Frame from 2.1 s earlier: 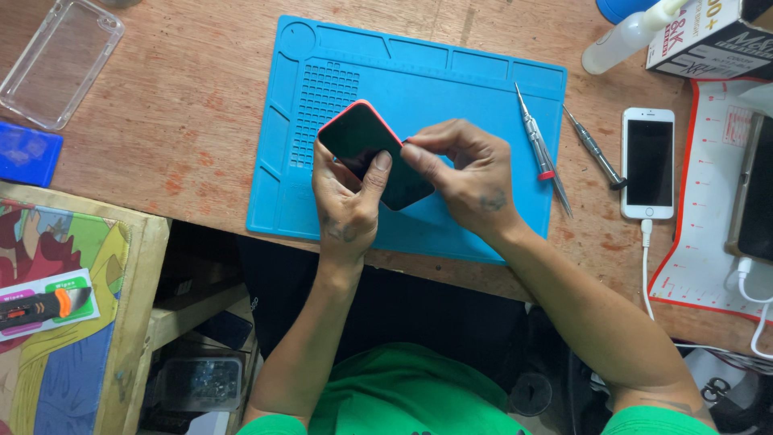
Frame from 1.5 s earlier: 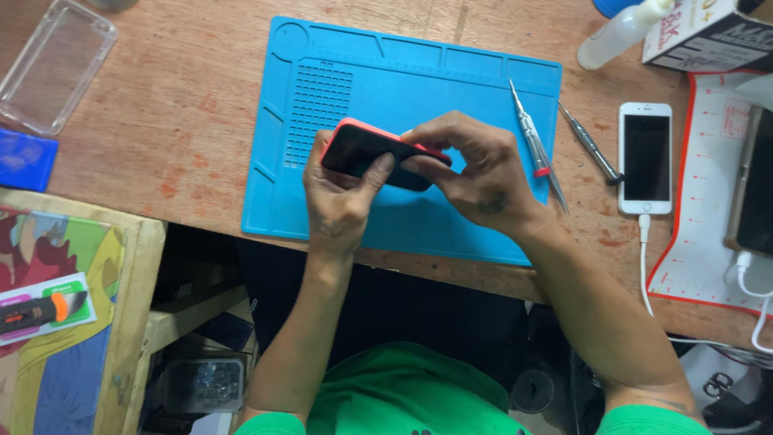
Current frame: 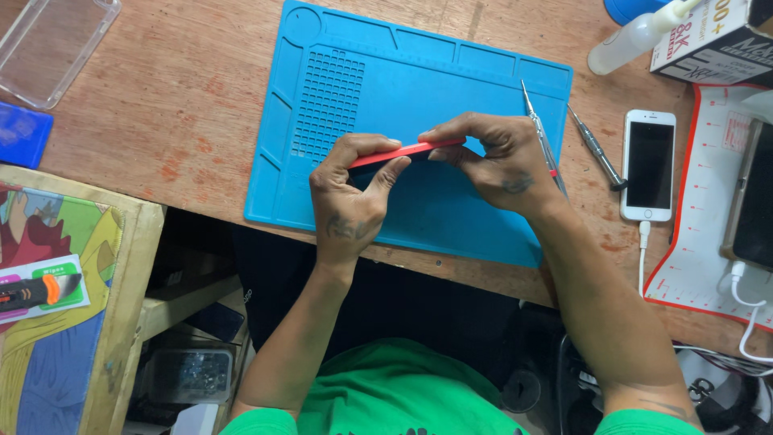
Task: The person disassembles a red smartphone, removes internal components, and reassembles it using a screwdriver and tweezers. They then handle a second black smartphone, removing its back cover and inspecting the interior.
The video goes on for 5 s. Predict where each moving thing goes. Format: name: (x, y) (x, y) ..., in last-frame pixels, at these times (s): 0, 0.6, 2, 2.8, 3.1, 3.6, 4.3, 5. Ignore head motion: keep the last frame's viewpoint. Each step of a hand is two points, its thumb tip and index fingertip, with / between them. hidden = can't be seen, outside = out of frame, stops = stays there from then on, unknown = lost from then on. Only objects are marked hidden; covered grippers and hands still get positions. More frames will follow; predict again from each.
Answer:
red smartphone: (405, 155) (402, 157) (385, 159) (399, 156) (400, 152) (406, 142) stops
dark gray precision screwdriver: (597, 150) (597, 150) (597, 150) (661, 94) (754, 21) outside outside hidden
translucent squeeze bottle: (630, 41) (630, 41) (630, 41) (630, 41) (630, 41) outside outside outside
left hand: (409, 161)/(395, 147) (403, 158)/(391, 151) (396, 194)/(349, 127) (407, 191)/(361, 130) (409, 185)/(361, 125) (416, 176)/(367, 119) (412, 184)/(365, 125) (415, 182)/(367, 124)
right hand: (437, 154)/(429, 141) (429, 161)/(422, 144) (671, 71)/(671, 68) (649, 103)/(652, 93) (675, 19)/(716, 5) outside (690, 22)/outside outside

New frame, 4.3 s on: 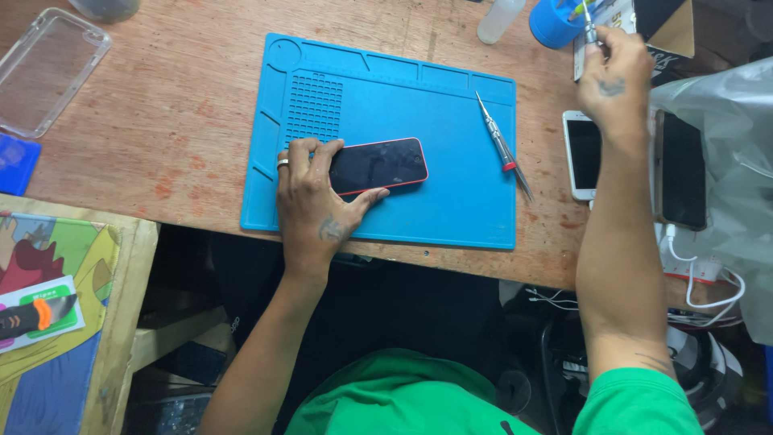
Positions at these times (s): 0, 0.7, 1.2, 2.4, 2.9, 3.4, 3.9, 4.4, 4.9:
orange-capped precision screwdriver: hidden hidden hidden hidden hidden (557, 1) (418, 80) (342, 29) (350, 32)
left hand: (386, 197)/(338, 148) (388, 195)/(340, 146) (388, 197)/(341, 147) (386, 202)/(339, 150) (385, 197)/(338, 148) (392, 197)/(341, 153) (400, 199)/(351, 151) (390, 171)/(350, 146) (384, 167)/(349, 147)
right hand: (592, 51)/(597, 29) (611, 20)/(611, 10) unknown

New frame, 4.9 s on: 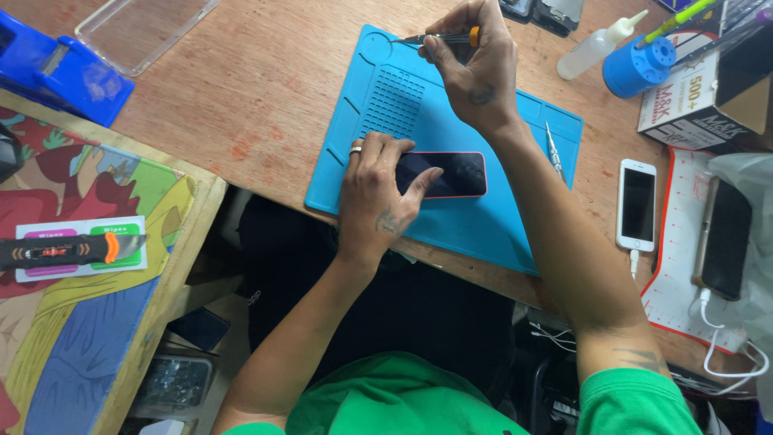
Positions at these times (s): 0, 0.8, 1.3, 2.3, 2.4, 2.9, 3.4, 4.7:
orange-capped precision screwdriver: (437, 40) (440, 38) (513, 115) (520, 132) (520, 131) (532, 129) (505, 138) (508, 145)
left hand: (441, 175)/(409, 149) (432, 166)/(403, 144) (357, 46)/(355, 42) (344, 20)/(336, 23) (343, 15)/(340, 19) (455, 87)/(445, 71) (456, 128)/(450, 111) (455, 131)/(452, 117)
right hand: (428, 37)/(447, 25) (434, 35)/(454, 23) (509, 113)/(531, 104) (517, 132)/(536, 125) (518, 130)/(537, 123) (532, 129)/(549, 121) (512, 139)/(525, 128) (510, 144)/(524, 133)

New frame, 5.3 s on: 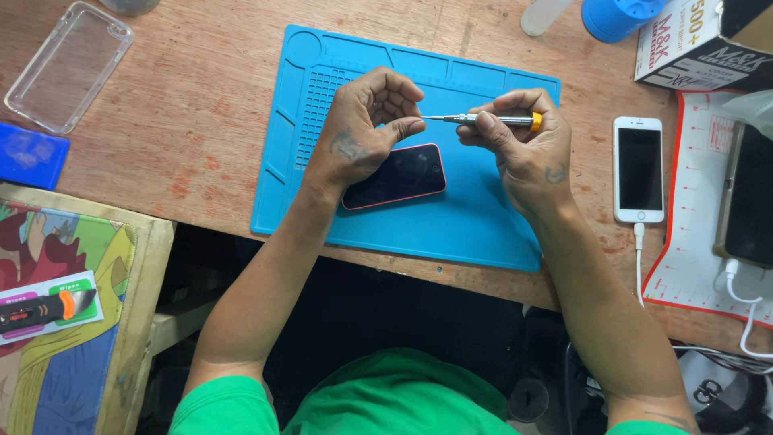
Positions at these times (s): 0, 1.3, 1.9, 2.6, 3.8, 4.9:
red smartphone: (394, 176) (370, 148) (373, 144) (378, 148) (382, 154) (382, 156)
orange-capped precision screwdriver: (482, 120) (575, 136) (546, 143) (549, 149) (534, 156) (520, 155)
left hand: (428, 123)/(420, 99) (395, 186)/(374, 119) (400, 185)/(381, 118) (407, 189)/(391, 122) (411, 194)/(398, 127) (413, 196)/(401, 131)
right hand: (485, 116)/(498, 103) (503, 132)/(526, 109) (488, 138)/(512, 116) (491, 140)/(518, 116) (513, 135)/(520, 122) (515, 138)/(514, 128)

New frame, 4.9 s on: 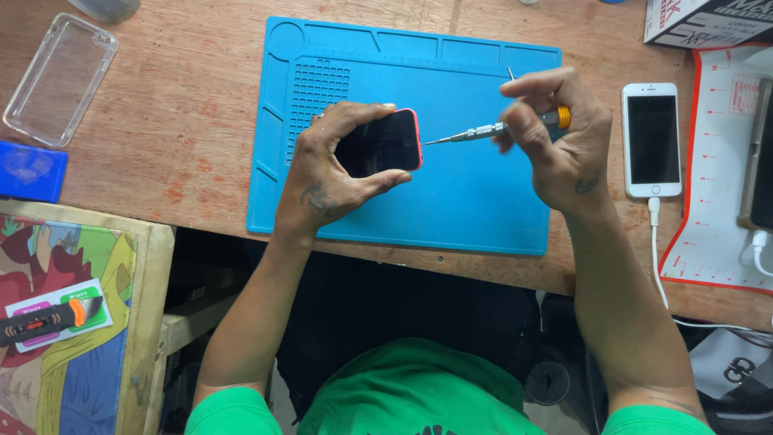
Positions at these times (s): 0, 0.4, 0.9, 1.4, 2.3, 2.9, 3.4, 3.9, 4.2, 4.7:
red smartphone: (377, 144) (378, 144) (376, 145) (377, 146) (418, 179) (405, 176) (405, 176) (398, 165) (421, 117) (501, 47)
orange-capped precision screwdriver: (498, 128) (498, 130) (495, 129) (496, 130) (445, 122) (432, 128) (441, 49) stops
left hand: (412, 183)/(394, 116) (413, 183)/(395, 116) (412, 183)/(391, 116) (413, 183)/(393, 116) (448, 215)/(444, 150) (383, 137)/(377, 129) (340, 111)/(341, 107) (345, 90)/(346, 91) (363, 100)/(354, 89) (364, 105)/(364, 95)
right hand: (513, 112)/(513, 102) (515, 111)/(512, 111) (494, 119)/(511, 106) (487, 129)/(509, 104) (446, 133)/(451, 122) (437, 136)/(438, 127) (416, 170)/(427, 133) (400, 190)/(408, 152) (426, 124)/(421, 98) (511, 55)/(526, 20)

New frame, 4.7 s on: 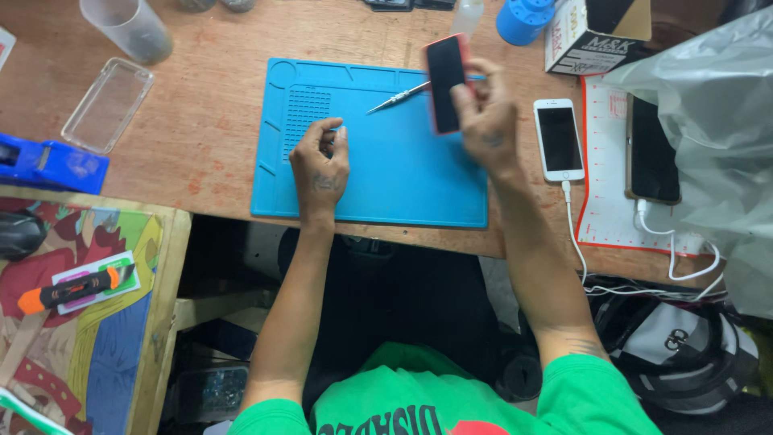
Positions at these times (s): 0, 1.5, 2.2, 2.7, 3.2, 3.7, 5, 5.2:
red smartphone: (448, 85) (509, 93) stops
black smartphone with cracked screen: hidden outside outside outside outside (300, 135) (384, 121) (385, 121)
left hand: (342, 130)/(342, 122) (371, 175)/(360, 145) outside outside outside (290, 153)/(306, 118) (362, 133)/(360, 116) (366, 134)/(362, 114)
right hand: (456, 90)/(465, 65) (420, 117)/(427, 102) (428, 118)/(427, 109) (413, 123)/(415, 113) (402, 128)/(406, 115) (396, 140)/(399, 128) (400, 159)/(398, 114) (392, 165)/(398, 115)

